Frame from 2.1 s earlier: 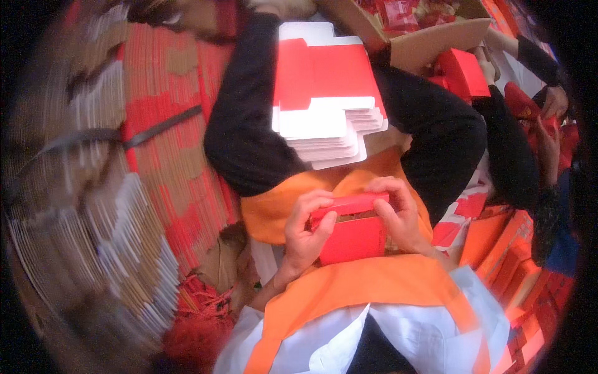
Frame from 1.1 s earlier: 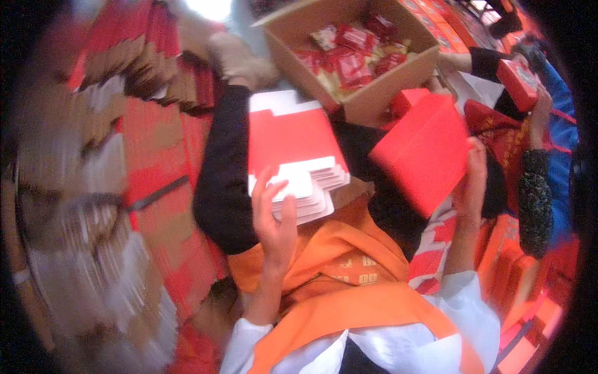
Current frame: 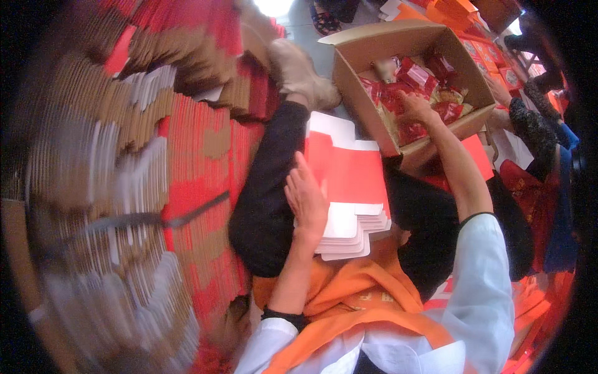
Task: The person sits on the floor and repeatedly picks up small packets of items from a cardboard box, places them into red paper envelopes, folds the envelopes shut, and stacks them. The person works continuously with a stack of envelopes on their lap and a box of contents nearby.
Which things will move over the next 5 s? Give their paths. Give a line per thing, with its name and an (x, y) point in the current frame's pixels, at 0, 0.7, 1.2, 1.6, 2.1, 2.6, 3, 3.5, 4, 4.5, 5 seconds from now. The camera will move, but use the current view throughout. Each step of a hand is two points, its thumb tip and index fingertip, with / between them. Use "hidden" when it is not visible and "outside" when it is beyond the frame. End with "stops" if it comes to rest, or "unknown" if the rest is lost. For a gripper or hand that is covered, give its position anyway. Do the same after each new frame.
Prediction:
red paper box: (344, 176) (292, 188) (290, 197) (353, 202) (339, 227) (350, 297) (356, 304) stops
red snack packet: (404, 99) (421, 99) (402, 125) stops
left hand: (322, 179)/(304, 158) (276, 215)/(277, 202) (269, 224)/(275, 209) (319, 229)/(324, 218) (324, 248)/(315, 233) (334, 299)/(316, 264) (337, 293)/(327, 286) (341, 286)/(343, 279) (333, 282)/(338, 273) (337, 289)/(342, 278) (339, 293)/(339, 284)
right hand: (398, 121)/(395, 94) (425, 90)/(421, 82) (378, 183)/(368, 176) (376, 229)/(368, 213) (357, 298)/(349, 296) (373, 294)/(366, 275) (379, 283)/(390, 252) (379, 283)/(375, 274) (382, 275)/(369, 273) stops

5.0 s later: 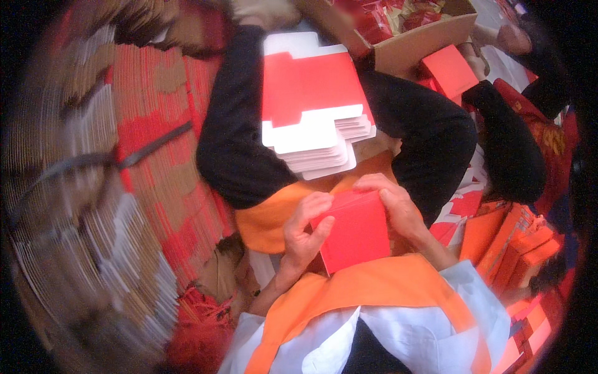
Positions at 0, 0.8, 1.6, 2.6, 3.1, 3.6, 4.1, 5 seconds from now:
red paper box: (355, 230) (347, 208) (298, 113) (352, 230) stops
red snack packet: (373, 25) (373, 25) (362, 63) (349, 211) hidden hidden hidden hidden
left hand: (329, 217)/(327, 205) (327, 211)/(307, 191) (255, 134)/(228, 117) (333, 227)/(323, 200) (328, 229)/(314, 211) (332, 222)/(329, 211) (326, 221)/(323, 205) (326, 227)/(322, 200)
right hand: (381, 194)/(362, 190) (364, 36)/(366, 15) (372, 55)/(374, 2) (372, 220)/(362, 201) (369, 220)/(378, 205) (367, 210)/(363, 204) (367, 212)/(355, 208) (370, 208)/(357, 209)

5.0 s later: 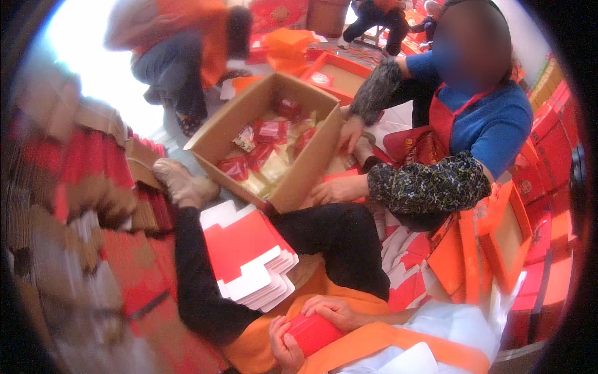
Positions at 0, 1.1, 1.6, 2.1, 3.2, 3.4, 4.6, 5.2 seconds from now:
red paper box: (313, 333) (321, 332) (325, 333) (330, 267) (328, 190) stops
red paper box: (243, 243) (243, 243) (243, 243) (243, 243) (247, 244) (242, 236) (257, 285) (311, 335)
left hand: (292, 337)/(281, 320) (293, 333)/(293, 330) (301, 335)/(294, 327) (284, 319)/(267, 296) (230, 253)/(201, 240) (218, 246)/(205, 240) (260, 313)/(255, 304) (286, 335)/(281, 327)
right hand: (318, 310)/(310, 315) (326, 304)/(313, 309) (334, 319)/(321, 320) (365, 244)/(347, 222) (260, 272)/(252, 255) (257, 273)/(250, 263) (321, 332)/(313, 336) (320, 317)/(312, 314)

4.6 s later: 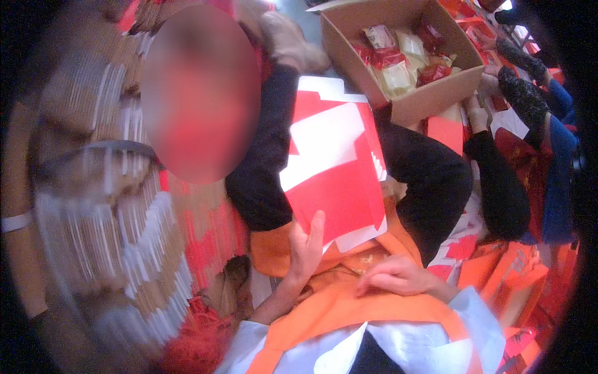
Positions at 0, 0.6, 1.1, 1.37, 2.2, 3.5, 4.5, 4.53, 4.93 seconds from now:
red paper box: (333, 182) (348, 263) (348, 261) (350, 261) (344, 264) (320, 159) (351, 208) (352, 215) (354, 268)
red and cream snack packet: (388, 59) (388, 59) (388, 59) (388, 59) (388, 59) (403, 57) (351, 174) (352, 181) (354, 255)
left hand: (322, 216)/(319, 202) (328, 251)/(326, 239) (334, 246)/(328, 234) (333, 241)/(331, 230) (338, 251)/(329, 237) (279, 169)/(276, 160) (314, 224)/(306, 205) (315, 230)/(306, 208) (334, 259)/(335, 248)
right hand: (375, 272)/(361, 271) (370, 252)/(365, 243) (365, 239)/(363, 232) (367, 228)/(363, 225) (358, 244)/(355, 241) (427, 54)/(417, 46) (376, 208)/(375, 183) (378, 209)/(375, 186) (371, 259)/(371, 253)

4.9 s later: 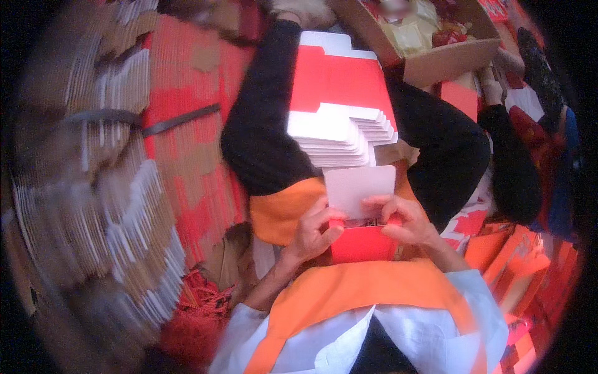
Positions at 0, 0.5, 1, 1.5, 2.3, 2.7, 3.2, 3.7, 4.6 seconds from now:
red paper box: (363, 237) (359, 231) (358, 231) (356, 232) (365, 238) (375, 237) (368, 232) (372, 232) (456, 147)
left hand: (341, 226)/(342, 215) (347, 230)/(334, 213) (341, 219)/(341, 208) (335, 220)/(335, 202) (347, 229)/(349, 223) (361, 230)/(358, 220) (351, 216)/(351, 209) (354, 220)/(354, 214) (338, 156)/(344, 141)
right hand: (382, 228)/(382, 222) (379, 224)/(389, 204) (382, 210)/(376, 206) (380, 213)/(370, 207) (383, 235)/(374, 224) (387, 238)/(382, 218) (378, 218)/(373, 208) (387, 218)/(375, 215) (497, 154)/(496, 125)

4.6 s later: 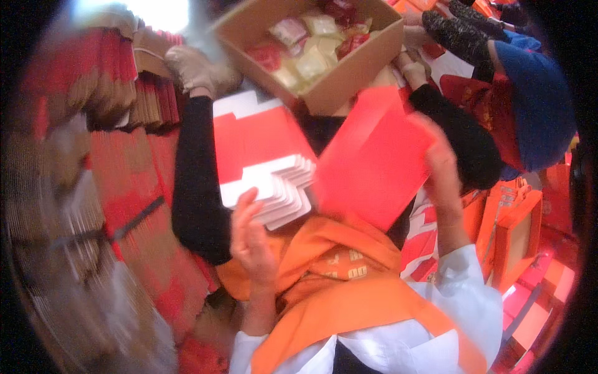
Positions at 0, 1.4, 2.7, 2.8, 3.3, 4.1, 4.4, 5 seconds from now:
red paper box: (374, 164) (392, 107) (392, 107) (392, 107) (392, 107) hidden hidden hidden
red paper box: (259, 143) (260, 147) (303, 245) (302, 252) (312, 268) (315, 266) (319, 267) (234, 198)
left hand: (259, 219)/(261, 203) (255, 200)/(260, 190) (281, 251)/(282, 241) (284, 256)/(284, 247) (277, 256)/(260, 249) (292, 249)/(289, 242) (294, 255)/(294, 253) (194, 221)/(187, 209)
right hand: (422, 148)/(413, 119) (299, 173)/(287, 176) (303, 223)/(295, 196) (301, 234)/(290, 210) (318, 243)/(315, 229) (322, 233)/(313, 232) (327, 236)/(318, 243) (299, 65)/(298, 52)

